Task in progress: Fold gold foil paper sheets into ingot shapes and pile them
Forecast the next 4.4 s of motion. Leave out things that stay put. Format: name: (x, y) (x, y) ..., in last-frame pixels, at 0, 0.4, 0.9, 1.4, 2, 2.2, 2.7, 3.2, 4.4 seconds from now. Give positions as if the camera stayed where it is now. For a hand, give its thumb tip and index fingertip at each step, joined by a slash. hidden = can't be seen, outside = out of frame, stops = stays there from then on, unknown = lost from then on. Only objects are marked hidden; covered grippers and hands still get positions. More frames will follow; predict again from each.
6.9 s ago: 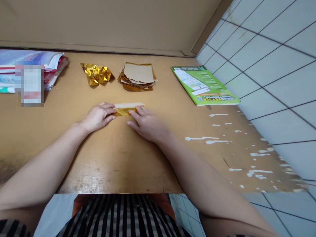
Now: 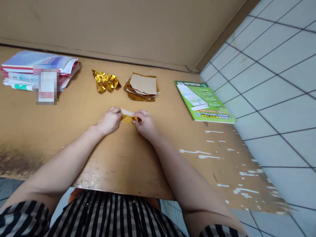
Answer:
left hand: (119, 116)/(121, 120) (120, 116)/(122, 119) (121, 117)/(125, 116) (121, 117)/(125, 115) (122, 117)/(125, 116) (121, 117)/(125, 116) (121, 117)/(125, 115) (121, 117)/(124, 117) (121, 117)/(125, 114)

